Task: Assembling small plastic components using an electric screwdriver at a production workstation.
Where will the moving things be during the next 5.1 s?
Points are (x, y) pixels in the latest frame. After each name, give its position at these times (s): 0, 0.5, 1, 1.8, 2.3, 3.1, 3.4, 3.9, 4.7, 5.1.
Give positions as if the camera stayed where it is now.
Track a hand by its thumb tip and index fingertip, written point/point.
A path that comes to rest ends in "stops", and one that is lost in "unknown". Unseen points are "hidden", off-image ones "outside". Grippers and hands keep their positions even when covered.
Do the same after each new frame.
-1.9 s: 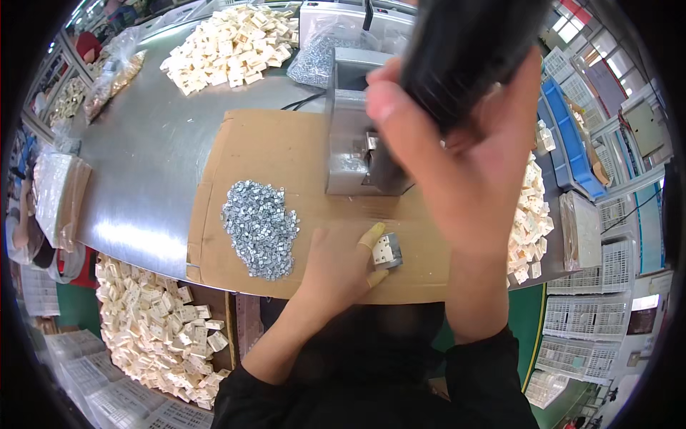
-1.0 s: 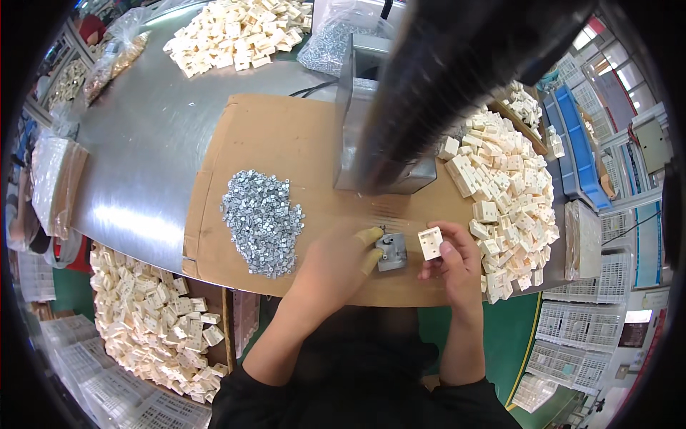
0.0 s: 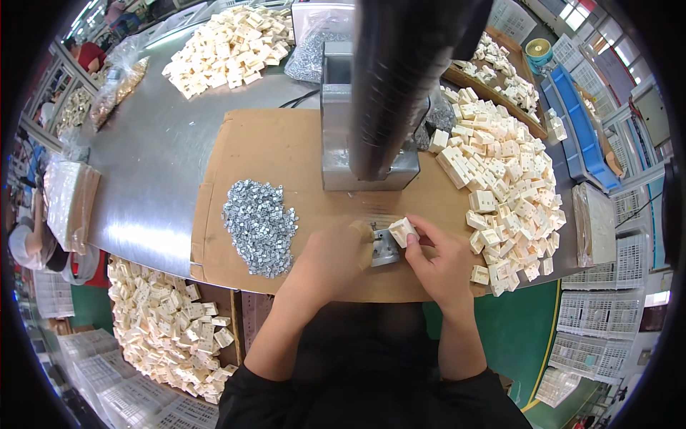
black electric screwdriver: (405, 64) (405, 64) (405, 64) (405, 64) (533, 107) (504, 110) (492, 101) (494, 133) (492, 187) (489, 187)
cream plastic socket block: (403, 232) (395, 230) (392, 236) (376, 243) (382, 245) (366, 235) stops
left hand: (367, 246)/(364, 236) (374, 239)/(378, 230) (375, 241)/(372, 231) (358, 261)/(362, 229) (383, 265)/(374, 217) (372, 248)/(366, 219) (373, 246)/(365, 220) (375, 248)/(363, 218) (374, 247)/(363, 219) (369, 248)/(362, 225)
right hand: (410, 237)/(411, 216) (402, 236)/(404, 219) (394, 248)/(400, 230) (377, 259)/(379, 245) (428, 162)/(464, 40) (531, 123)/(491, 46) (504, 108)/(461, 45) unknown

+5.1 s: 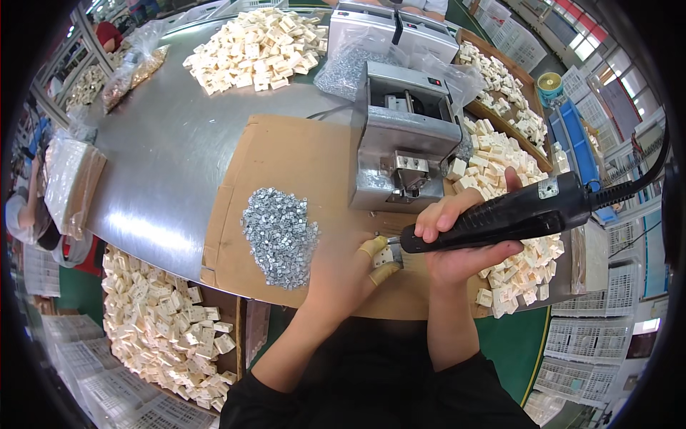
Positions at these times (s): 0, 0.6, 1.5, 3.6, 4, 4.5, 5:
black electric screwdriver: (502, 218) (496, 221) (532, 266) (517, 245) (513, 242) (503, 240) (465, 208)
right hand: (531, 258)/(509, 165) (526, 258)/(503, 161) (556, 267)/(521, 185) (541, 271)/(529, 176) (537, 270)/(523, 176) (529, 275)/(516, 173) (493, 265)/(464, 160)

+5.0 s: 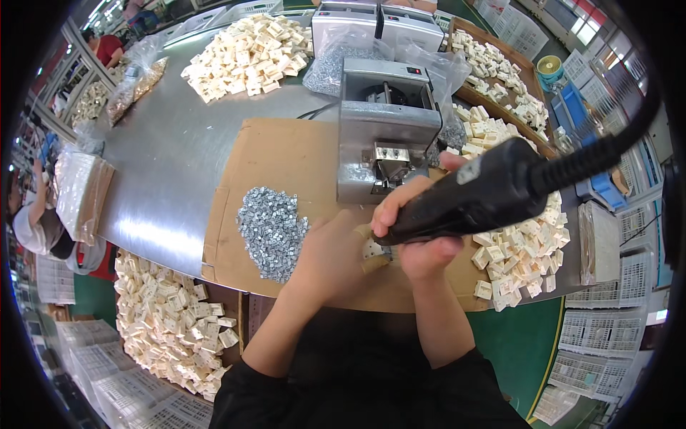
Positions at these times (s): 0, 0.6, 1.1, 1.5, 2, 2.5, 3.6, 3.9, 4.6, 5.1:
black electric screwdriver: (466, 198) (431, 169) (417, 169) (439, 147) (468, 98) stops
left hand: (376, 257)/(366, 233) (379, 256)/(364, 241) (371, 251)/(361, 250) (378, 249)/(367, 231) (374, 267)/(359, 228) (380, 256)/(369, 237) (244, 254)/(237, 246) (239, 254)/(235, 248) (268, 262)/(266, 253) (351, 243)/(349, 234)
right hand: (464, 254)/(441, 146) (433, 236)/(393, 147) (422, 220)/(380, 149) (430, 185)/(419, 127) (520, 234)/(502, 219) (523, 221)/(514, 213) (541, 253)/(533, 246) (521, 239)/(514, 234) (537, 166)/(537, 148) (541, 151)/(544, 136)

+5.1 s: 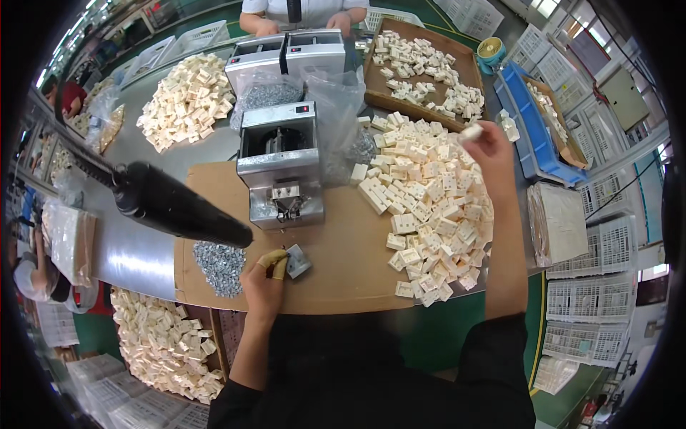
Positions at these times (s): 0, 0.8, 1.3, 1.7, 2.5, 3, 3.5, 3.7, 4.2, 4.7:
black electric screwdriver: (180, 207) (180, 207) (180, 207) (180, 207) (339, 164) (337, 186) (330, 223) (324, 223) (297, 225) (293, 221)
cream plastic socket block: (471, 133) (315, 250) (301, 256) (298, 259) (300, 258) stops
left hand: (284, 259)/(281, 251) (293, 261)/(294, 251) (293, 259)/(287, 243) (291, 287)/(283, 248) (310, 267)/(298, 241) (308, 267)/(296, 243) (309, 266)/(299, 242) (309, 266)/(299, 243) stops
right hand: (460, 149)/(465, 131) (316, 254)/(314, 238) (308, 267)/(303, 252) (298, 268)/(307, 228) (365, 182)/(360, 104) (356, 213)/(354, 128) (364, 250)/(360, 170) (358, 250)/(352, 172) (324, 255)/(312, 185) (290, 255)/(298, 193)

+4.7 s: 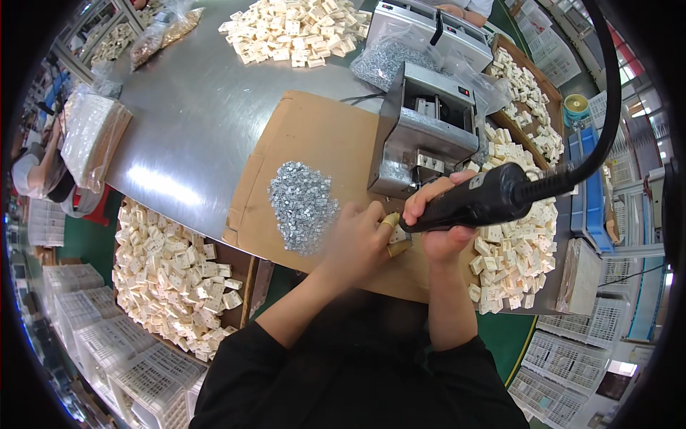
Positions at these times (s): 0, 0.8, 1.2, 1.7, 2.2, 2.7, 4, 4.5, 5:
black electric screwdriver: (469, 202) (439, 176) (576, 176) stops
cream plastic socket block: (398, 234) (398, 233) (398, 232) (307, 243) hidden hidden hidden hidden hidden
cream plastic socket block: hidden hidden hidden hidden hidden hidden (564, 189) (424, 254) (426, 239)
left hand: (400, 243)/(392, 219) (386, 235)/(390, 214) (399, 246)/(394, 216) (312, 253)/(298, 233) (186, 268)/(163, 261) (276, 202)/(271, 194) (381, 222)/(379, 213) (375, 224)/(373, 216) (387, 226)/(386, 216)
right hand: (467, 236)/(453, 171) (425, 217)/(427, 159) (549, 247)/(535, 217) (468, 257)/(459, 249) (445, 255)/(437, 250) (466, 276)/(461, 271) (564, 192)/(558, 184) (431, 243)/(417, 241) (423, 243)/(418, 230)

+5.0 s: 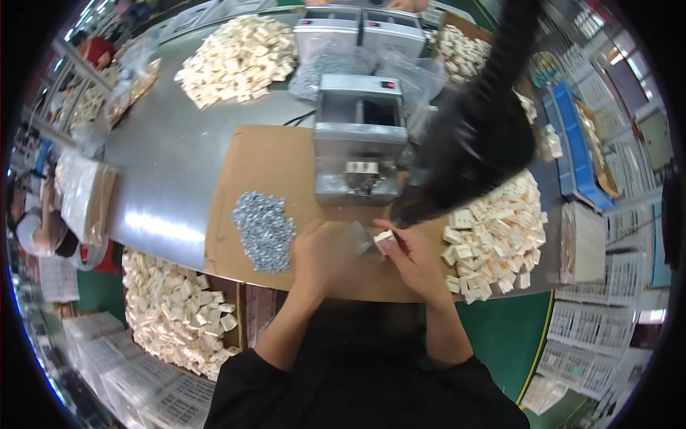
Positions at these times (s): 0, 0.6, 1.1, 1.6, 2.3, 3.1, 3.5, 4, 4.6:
black electric screwdriver: (466, 156) (466, 156) (466, 156) (466, 156) (498, 139) (457, 153) (449, 152) (436, 195) (379, 180)
cream plastic socket block: (385, 241) (365, 226) (358, 230) (355, 236) (349, 234) (352, 236) (352, 236) (350, 236) (326, 254)
left hand: (343, 235)/(341, 227) (345, 239)/(341, 232) (345, 239)/(341, 232) (350, 260)/(341, 222) (357, 244)/(346, 222) (360, 246)/(346, 223) (358, 246)/(346, 223) (358, 246)/(346, 225) (353, 241)/(343, 223)
right hand: (382, 246)/(376, 233) (366, 234)/(366, 218) (362, 239)/(363, 227) (377, 261)/(376, 253) (490, 168)/(495, 86) (479, 180)/(466, 106) (465, 186)/(449, 105) (451, 228)/(440, 150) (373, 226)/(359, 157)

